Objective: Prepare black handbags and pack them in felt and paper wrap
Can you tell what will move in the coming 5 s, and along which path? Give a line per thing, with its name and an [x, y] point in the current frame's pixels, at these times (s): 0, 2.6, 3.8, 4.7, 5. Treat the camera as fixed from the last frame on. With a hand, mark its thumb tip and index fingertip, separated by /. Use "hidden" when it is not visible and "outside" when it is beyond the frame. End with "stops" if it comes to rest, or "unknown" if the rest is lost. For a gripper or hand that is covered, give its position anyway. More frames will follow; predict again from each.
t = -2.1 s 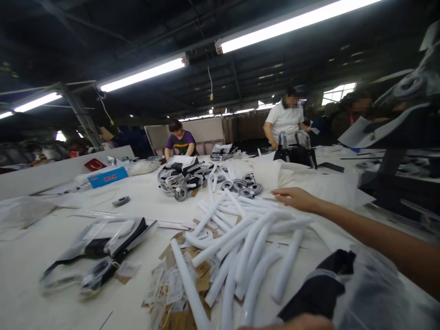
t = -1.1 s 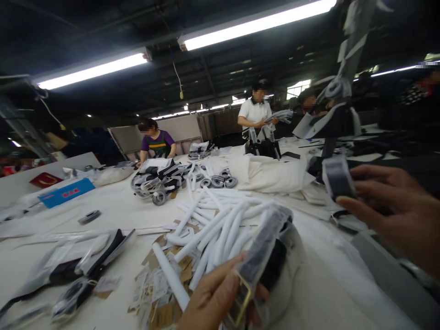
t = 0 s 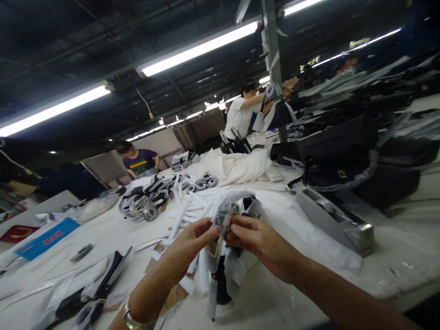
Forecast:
black handbag in white wrap with buckled strap: [230, 257] [224, 224] [239, 232] stops
small white and brown paper strip: hidden hidden [252, 219] [222, 199] [253, 203]
left hand: [223, 224]/[230, 222] [231, 189]/[231, 194] [238, 201]/[240, 207] [237, 205]/[214, 194] [240, 205]/[237, 205]
right hand: [229, 225]/[218, 220] [177, 259]/[184, 270] [242, 209]/[233, 207] [237, 201]/[237, 212] [257, 194]/[246, 206]

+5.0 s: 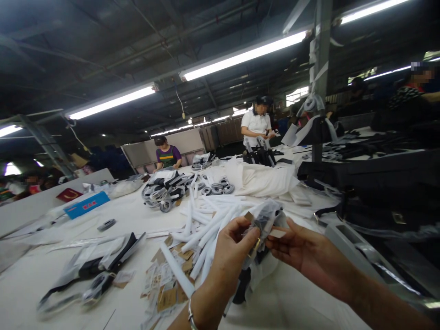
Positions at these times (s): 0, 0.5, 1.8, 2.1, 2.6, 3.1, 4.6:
black handbag in white wrap with buckled strap: [256, 261] [269, 256] [262, 262] [262, 255] [263, 253] [262, 253] [268, 259]
small white and brown paper strip: [276, 229] [260, 225] [264, 233] [256, 233] [251, 231] [252, 230] [267, 238]
left hand: [262, 229]/[257, 226] [265, 233]/[262, 231] [266, 235]/[262, 225] [263, 230]/[253, 221] [258, 228]/[246, 219] [260, 228]/[248, 219] [271, 239]/[264, 234]
right hand: [283, 220]/[267, 230] [267, 230]/[263, 235] [269, 234]/[264, 236] [323, 240]/[317, 236] [432, 270]/[411, 280] outside [292, 242]/[293, 216]

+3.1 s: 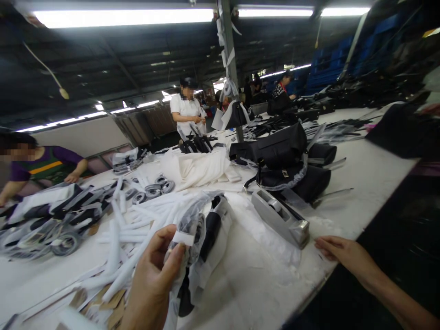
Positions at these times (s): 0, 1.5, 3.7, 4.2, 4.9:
black handbag in white wrap with buckled strap: [203, 252] [207, 259] [204, 272] stops
small white and brown paper strip: [184, 238] [199, 243] [196, 219] stops
hang tag with string: hidden hidden [12, 273] [120, 312] [193, 261]
left hand: [187, 239]/[178, 227] [198, 250]/[194, 241] outside [46, 223]/[60, 226] [183, 246]/[182, 237]
right hand: [317, 243]/[317, 246] [219, 243]/[222, 206] [180, 283]/[172, 260] [154, 274]/[138, 263] [221, 226]/[199, 220]

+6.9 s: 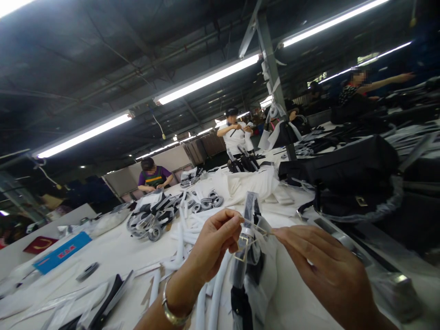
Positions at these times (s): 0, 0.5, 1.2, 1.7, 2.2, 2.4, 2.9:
hang tag with string: [261, 240] [260, 268] [285, 304] [269, 311] [259, 301] [253, 296] [231, 283]
left hand: [243, 215]/[241, 222] [253, 216]/[254, 225] [233, 261]/[235, 264] [236, 271]/[237, 277] [212, 278]/[220, 279] [227, 284]/[232, 272] [226, 288]/[227, 272]
right hand: [287, 240]/[274, 238] [262, 267]/[252, 241] [262, 271]/[256, 271] [248, 280]/[240, 266] [263, 303]/[253, 288] [252, 299]/[245, 294] [238, 288]/[230, 289]

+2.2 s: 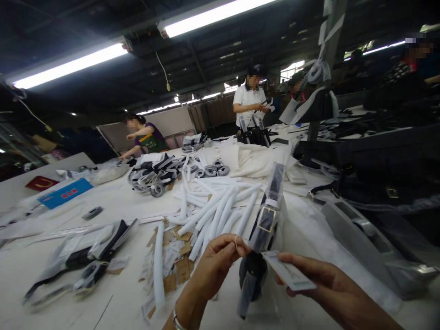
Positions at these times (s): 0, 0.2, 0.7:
hang tag with string: [289, 272] [282, 267] [259, 252]
left hand: [236, 243]/[242, 245] [250, 251]/[253, 239] [256, 256]/[253, 240]
right hand: [292, 275]/[275, 257] [281, 269]/[273, 264] [265, 258]/[256, 257]

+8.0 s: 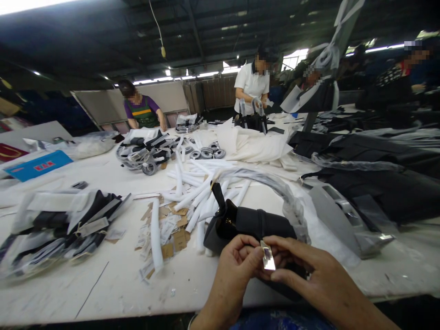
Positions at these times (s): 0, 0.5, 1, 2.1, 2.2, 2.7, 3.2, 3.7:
black handbag with gold clasp and wrapped handle: [253, 240] [255, 239] [256, 239] [262, 235] [262, 234] [262, 234] [262, 234] [262, 231]
left hand: [263, 246]/[259, 247] [266, 257]/[268, 251] [260, 274]/[266, 266] [268, 277]/[273, 273] [265, 276]/[272, 272] [262, 279]/[269, 272] [262, 265]/[270, 268] [262, 244]/[268, 238]
right hand: [272, 268]/[262, 242] [273, 251]/[265, 243] [276, 260]/[265, 251] [280, 264]/[265, 257] [280, 264]/[264, 254] [280, 263]/[263, 257] [282, 271]/[271, 247] [282, 256]/[277, 235]

